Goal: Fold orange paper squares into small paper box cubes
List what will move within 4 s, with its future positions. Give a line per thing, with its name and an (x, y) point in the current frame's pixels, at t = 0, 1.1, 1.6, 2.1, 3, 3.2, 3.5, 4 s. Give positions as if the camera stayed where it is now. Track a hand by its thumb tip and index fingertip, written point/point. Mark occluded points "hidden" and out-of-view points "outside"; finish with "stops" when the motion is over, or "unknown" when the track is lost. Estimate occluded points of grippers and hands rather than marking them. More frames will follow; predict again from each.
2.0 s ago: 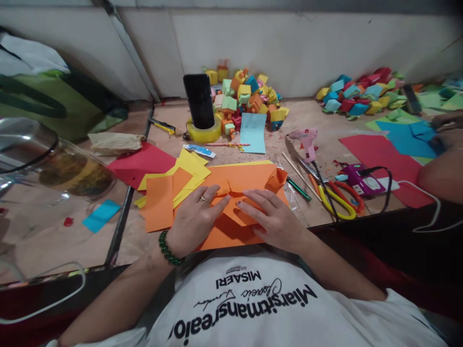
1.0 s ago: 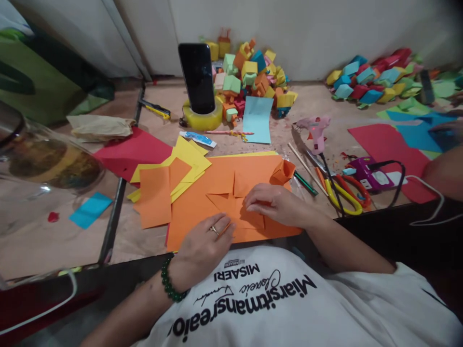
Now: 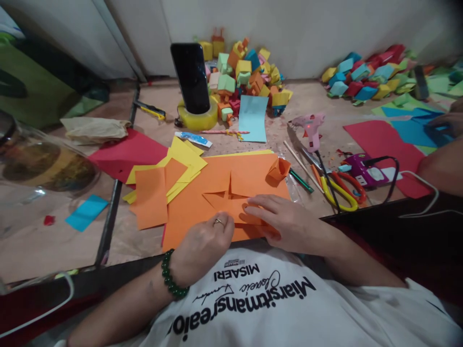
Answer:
left hand: (217, 225)/(228, 217) (221, 234)/(232, 225) (223, 229)/(230, 224) (224, 229)/(229, 224) (223, 230)/(230, 229) (225, 232)/(230, 232) (232, 230)/(239, 223) (230, 230)/(239, 222)
right hand: (263, 224)/(243, 215) (239, 202)/(243, 205) (239, 202)/(242, 203) (239, 200)/(244, 205) (238, 200)/(242, 202) (239, 199)/(243, 201) (240, 210)/(237, 184) (255, 196)/(250, 179)

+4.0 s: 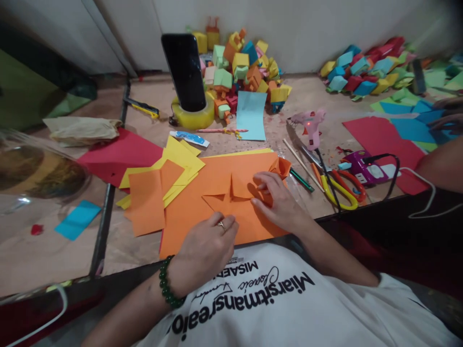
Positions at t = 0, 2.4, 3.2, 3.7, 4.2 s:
right hand: (255, 198)/(250, 180) (252, 205)/(240, 202) (253, 206)/(241, 204) (250, 206)/(241, 203) (252, 217)/(244, 184)

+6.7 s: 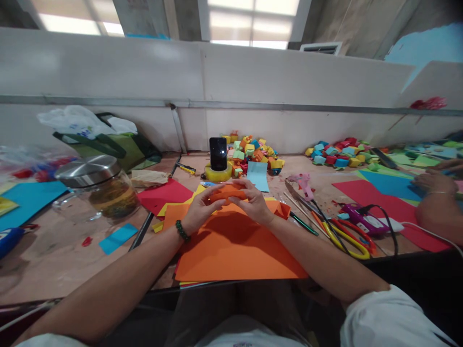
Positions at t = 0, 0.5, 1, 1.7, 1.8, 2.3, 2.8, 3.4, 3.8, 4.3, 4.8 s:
orange folded paper square: (226, 194) (225, 196) (226, 193) (225, 191) (225, 191) (220, 186) (224, 188) stops
left hand: (227, 200)/(224, 191) (224, 194)/(220, 184) (224, 194)/(222, 197) (223, 196)/(219, 196) (223, 195)/(218, 195) (221, 192)/(220, 193) (221, 193)/(218, 184) (223, 194)/(211, 192) (221, 193)/(211, 183) (221, 193)/(217, 193) (222, 192)/(209, 198)
right hand: (229, 198)/(227, 196) (230, 194)/(230, 193) (230, 193)/(230, 196) (227, 198)/(228, 191) (227, 198)/(229, 193) (231, 192)/(236, 183) (233, 190)/(234, 194) (232, 190)/(242, 190) (234, 188)/(242, 193) (233, 190)/(236, 192) (234, 191)/(244, 195)

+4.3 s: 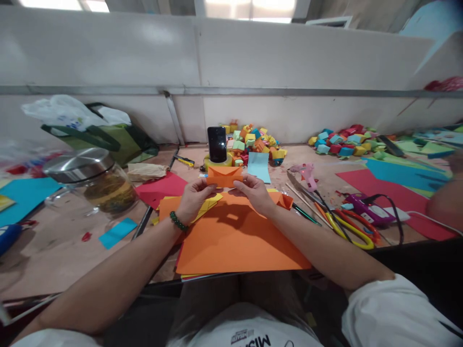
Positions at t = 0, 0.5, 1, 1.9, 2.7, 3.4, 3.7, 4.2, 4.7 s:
orange folded paper square: (225, 177) (227, 180) (223, 177) (223, 179) (228, 187) (230, 190) (231, 188) (233, 187) (226, 189)
left hand: (221, 185)/(216, 186) (221, 184)/(208, 191) (219, 184)/(206, 192) (220, 184)/(219, 183) (228, 191)/(226, 191) (230, 202)/(224, 175) (230, 200)/(222, 184) (227, 199)/(222, 199) (225, 193)/(214, 174)

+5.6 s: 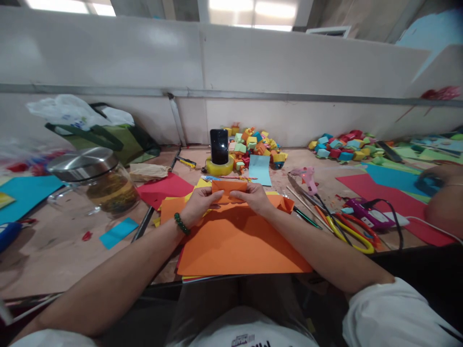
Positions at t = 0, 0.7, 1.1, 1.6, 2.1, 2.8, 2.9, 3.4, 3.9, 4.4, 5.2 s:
left hand: (228, 191)/(224, 194) (227, 188)/(223, 196) (227, 191)/(225, 193) (229, 194)/(226, 193) (228, 191)/(226, 192) (227, 192)/(225, 191) (228, 194)/(226, 193) (223, 195)/(221, 195) (215, 192)/(220, 195) (224, 196)/(223, 200) (233, 198)/(229, 197)
right hand: (230, 193)/(229, 191) (229, 193)/(230, 187) (231, 190)/(231, 183) (228, 194)/(231, 184) (229, 196)/(233, 185) (232, 190)/(233, 186) (232, 191)/(231, 186) (235, 199)/(225, 193) (241, 202)/(226, 202) (238, 204)/(228, 194) (233, 202)/(234, 204)

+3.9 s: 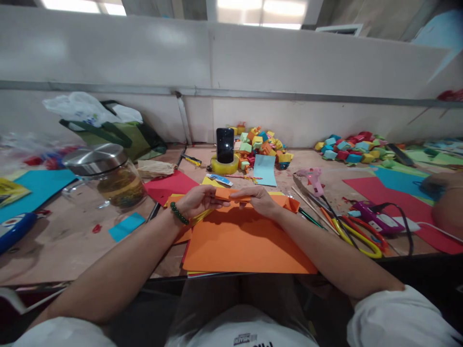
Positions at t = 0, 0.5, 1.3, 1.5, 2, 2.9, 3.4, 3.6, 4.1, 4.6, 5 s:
orange folded paper square: (228, 195) (233, 198) (240, 192) (240, 191) (240, 193) (239, 200) (235, 205) (235, 206) (234, 203) (233, 197) (235, 195)
left hand: (220, 190)/(225, 193) (230, 195)/(228, 198) (238, 196)/(235, 196) (240, 199)/(235, 197) (236, 197)/(233, 200) (234, 197)/(234, 203) (236, 197)/(226, 208) (237, 200)/(224, 207) (237, 214)/(229, 212) (238, 205)/(237, 207) (241, 203)/(239, 204)
right hand: (246, 201)/(232, 200) (244, 203)/(233, 193) (238, 200)/(240, 203) (238, 201)/(242, 204) (237, 203)/(237, 205) (232, 209)/(238, 213) (233, 217)/(241, 220) (235, 216)/(244, 220) (235, 206)/(238, 205) (241, 198)/(239, 197) (242, 193)/(245, 198)

